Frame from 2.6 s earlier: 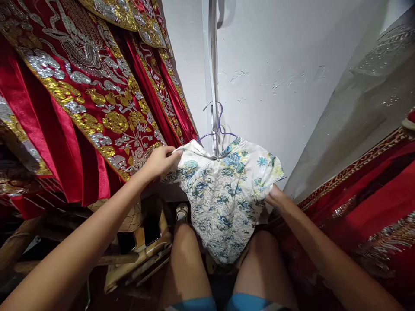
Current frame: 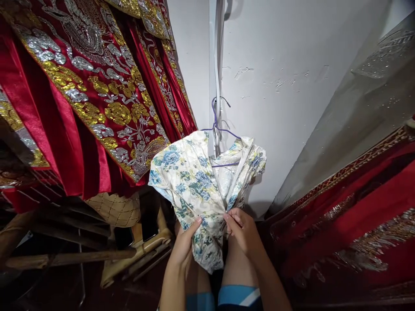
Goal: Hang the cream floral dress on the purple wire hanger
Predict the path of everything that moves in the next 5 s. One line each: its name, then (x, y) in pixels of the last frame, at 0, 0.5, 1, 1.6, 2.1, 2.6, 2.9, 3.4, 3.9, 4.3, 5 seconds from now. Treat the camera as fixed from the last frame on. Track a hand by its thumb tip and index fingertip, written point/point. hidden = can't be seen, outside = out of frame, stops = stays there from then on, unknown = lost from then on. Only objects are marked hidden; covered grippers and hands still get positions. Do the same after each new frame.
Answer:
cream floral dress: (206, 197) (215, 196) (215, 195) (213, 194) (212, 191) (211, 190) (212, 191) (215, 190) (226, 196) (221, 194) (216, 185)
left hand: (202, 216)/(197, 207) (211, 219)/(206, 212) (222, 223)/(222, 222) (220, 224)/(219, 227) (218, 226)/(218, 229) (220, 228)/(219, 231) (222, 229)/(221, 233) (227, 235)/(228, 239) (221, 186)/(225, 185) (226, 141)/(227, 145) (162, 161)/(161, 165)
right hand: (224, 213)/(226, 223) (223, 220)/(228, 233) (225, 220)/(224, 224) (224, 215)/(224, 218) (224, 202)/(224, 205) (225, 188)/(225, 190) (225, 175)/(225, 176) (230, 143)/(229, 144) (234, 142)/(232, 145) (231, 147)/(229, 149) (225, 183)/(226, 186)

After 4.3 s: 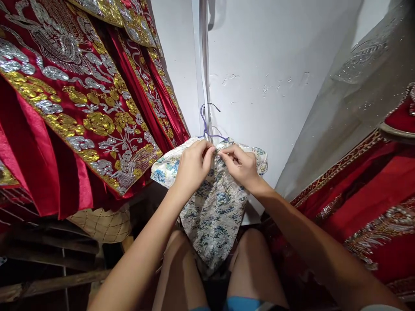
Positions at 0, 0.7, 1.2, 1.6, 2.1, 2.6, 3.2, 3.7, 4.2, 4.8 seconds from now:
cream floral dress: (213, 203) (209, 192) (216, 215) (214, 254) (221, 245) (198, 207) (208, 215) (215, 197) (210, 203) (214, 202)
purple wire hanger: (207, 135) (207, 135) (207, 135) (207, 135) (207, 135) (207, 135) (214, 151) (204, 134) (206, 138) (167, 162)
left hand: (215, 148)/(217, 152) (153, 169)/(152, 174) (182, 189)/(183, 193) (229, 219)/(236, 214) (206, 241)/(188, 246) (161, 193)/(165, 194) (180, 156)/(186, 152) unknown
right hand: (221, 154)/(220, 156) (217, 190)/(218, 193) (230, 217)/(233, 225) (219, 194)/(203, 218) (225, 230)/(228, 230) (228, 167)/(226, 171) (243, 176)/(238, 156) (251, 149)/(252, 158) (260, 154)/(246, 156) (271, 144)/(227, 165)

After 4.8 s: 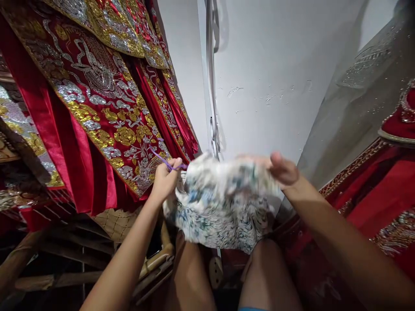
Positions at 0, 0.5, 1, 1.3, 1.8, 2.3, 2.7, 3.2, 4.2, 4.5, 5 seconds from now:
cream floral dress: (222, 203) (154, 257) (207, 197) (209, 203) (213, 210) (210, 208) (214, 205) (220, 203) (221, 205) (216, 196) (221, 200)
purple wire hanger: (178, 168) (176, 187) (232, 138) (212, 149) (219, 152) stops
left hand: (184, 160)/(186, 170) (192, 156)/(212, 174) unknown
right hand: (269, 151)/(232, 170) (212, 226)/(217, 174) (245, 168)/(253, 141) (241, 174)/(238, 144) (224, 229)/(226, 241) (230, 230)/(234, 250) (225, 230)/(231, 255) (225, 228)/(237, 243) (228, 155)/(229, 167) (223, 179)/(226, 189) (235, 208)/(241, 222)

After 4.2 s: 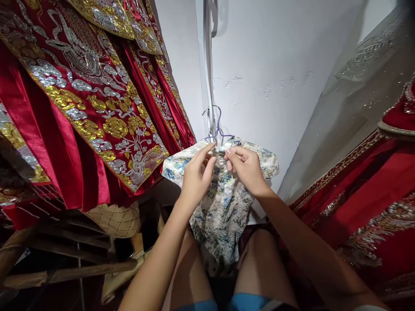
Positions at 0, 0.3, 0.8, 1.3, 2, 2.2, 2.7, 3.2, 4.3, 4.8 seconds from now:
cream floral dress: (219, 199) (214, 190) (219, 194) (222, 200) (223, 239) (226, 235) (211, 215) (210, 206) (219, 203) (239, 193)
purple wire hanger: (219, 136) (219, 136) (219, 136) (219, 136) (219, 136) (219, 136) (219, 136) (219, 136) (224, 145) (218, 135)
left hand: (216, 161)/(220, 152) (179, 135)/(182, 140) (165, 160)/(167, 163) (185, 185)/(184, 184) (227, 194)/(229, 190) (224, 213)/(227, 207) (182, 213)/(178, 225) (178, 189)/(174, 197) (183, 148)/(191, 150) (196, 148)/(195, 143)
right hand: (226, 148)/(227, 161) (220, 173)/(224, 182) (232, 201)/(238, 215) (231, 219)/(235, 236) (224, 221)/(214, 213) (226, 214)/(224, 211) (225, 169)/(222, 166) (229, 167)/(233, 169) (261, 171)/(277, 146) unknown

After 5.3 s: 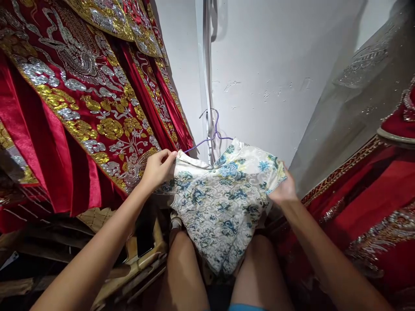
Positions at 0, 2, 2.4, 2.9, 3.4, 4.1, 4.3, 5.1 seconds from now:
cream floral dress: (222, 200) (204, 202) (202, 205) (213, 197) (213, 195) (202, 186) (210, 193) (221, 248)
purple wire hanger: (214, 142) (206, 149) stops
left hand: (177, 151)/(173, 162) (205, 217)/(205, 209) (185, 219)/(174, 212) (217, 233)/(218, 241) (217, 215)/(217, 211) (147, 155)/(147, 161) (159, 179)/(158, 186) (228, 215)/(230, 195)
right hand: (279, 156)/(265, 156) (220, 228)/(220, 238) (220, 231)/(224, 248) (216, 212)/(213, 223) (212, 155)/(206, 162) (217, 192)/(217, 202) (218, 205)/(218, 216) (231, 196)/(211, 209)

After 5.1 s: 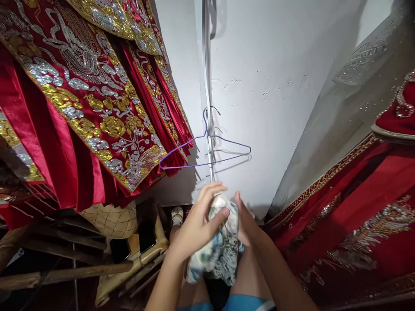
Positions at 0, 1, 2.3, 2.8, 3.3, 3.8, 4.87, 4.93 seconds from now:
cream floral dress: (220, 242) (206, 210) (217, 199) (223, 193) (220, 200) (227, 182) (196, 213) (204, 208)
purple wire hanger: (206, 149) (206, 149) (215, 145) (207, 139) (209, 142) (199, 133) (209, 165) (223, 151)
left hand: (228, 211)/(230, 192) (159, 192)/(161, 193) (180, 160)/(182, 165) (171, 155)/(173, 162) (171, 166)/(174, 167) (183, 146)/(179, 159) unknown
right hand: (230, 193)/(211, 206) (229, 179)/(218, 174) (257, 162)/(271, 132) unknown

